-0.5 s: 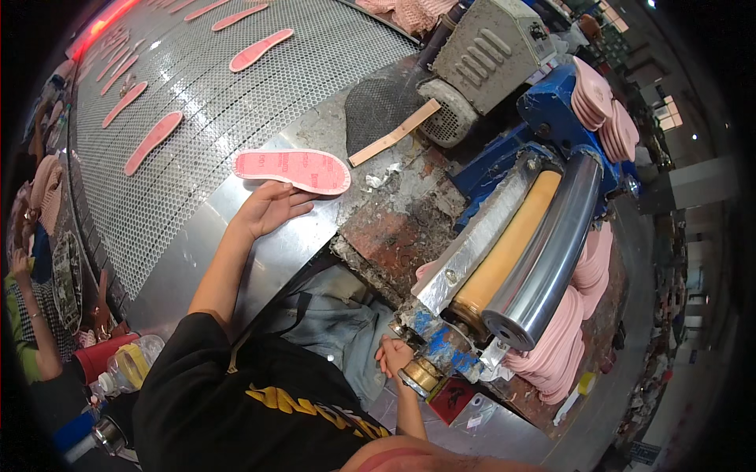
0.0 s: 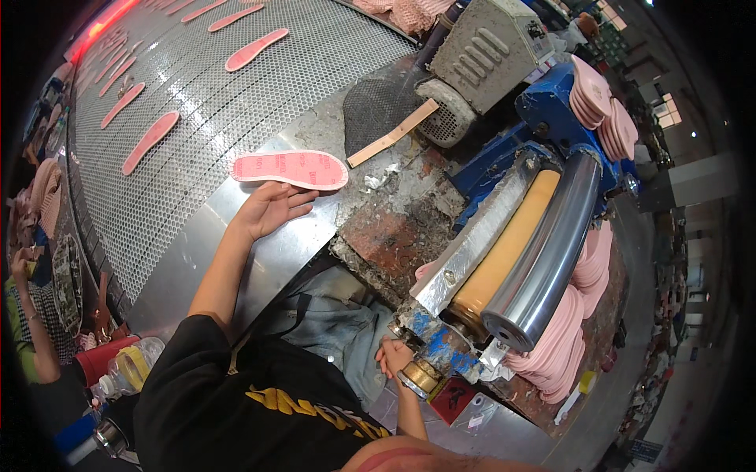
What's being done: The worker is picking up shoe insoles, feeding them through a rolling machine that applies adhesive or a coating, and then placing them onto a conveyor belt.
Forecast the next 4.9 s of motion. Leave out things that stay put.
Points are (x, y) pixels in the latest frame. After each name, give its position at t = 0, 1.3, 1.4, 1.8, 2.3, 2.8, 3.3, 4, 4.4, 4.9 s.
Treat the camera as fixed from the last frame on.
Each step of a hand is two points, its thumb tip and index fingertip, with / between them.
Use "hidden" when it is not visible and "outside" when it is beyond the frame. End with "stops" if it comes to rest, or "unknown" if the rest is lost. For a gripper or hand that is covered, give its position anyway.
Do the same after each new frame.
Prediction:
pink shoe insole: (289, 169) (169, 204) (156, 185) stops
pink shoe insole: (592, 85) (592, 85) (592, 85) (604, 86) (620, 66) (557, 291) (464, 182) (259, 134) (288, 116) (292, 119)
left hand: (288, 187)/(307, 177) (176, 211)/(184, 210) (189, 208)/(196, 210) (329, 223)/(317, 234) (331, 225)/(317, 233) (439, 197)/(480, 151) (388, 177)/(451, 140) (213, 129)/(238, 137) (230, 104)/(260, 116) (235, 110)/(261, 121)
right hand: (386, 337)/(379, 358) (379, 426)/(388, 428) (419, 466)/(415, 460) (603, 88)/(621, 99) (620, 101)/(632, 110) (550, 326)/(580, 306) (505, 384)/(504, 379) (403, 378)/(394, 370) (395, 382)/(394, 379) (410, 369)/(411, 379)

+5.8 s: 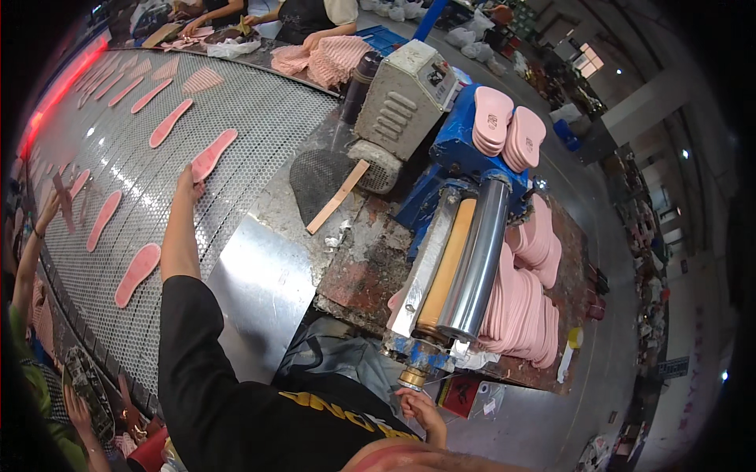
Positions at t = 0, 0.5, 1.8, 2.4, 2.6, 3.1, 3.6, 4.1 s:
pink shoe insole: (213, 155) (220, 148) (204, 136) stops
pink shoe insole: (528, 135) (528, 135) (491, 283) (367, 228) (297, 252) (185, 294) (179, 294) (173, 293)
left hand: (190, 162)/(199, 169) (219, 172)/(219, 176) (374, 238)/(383, 210) (332, 256)/(349, 206) (293, 285)/(302, 248) (185, 294)/(193, 282) (179, 300)/(188, 292) (301, 273)/(298, 278)
right hand: (409, 398)/(401, 392) (440, 390)/(439, 380) (503, 317)/(520, 292) (485, 311)/(486, 301) (459, 368)/(453, 361) (433, 385)/(437, 381) (526, 417)/(509, 414) (473, 111)/(491, 110)

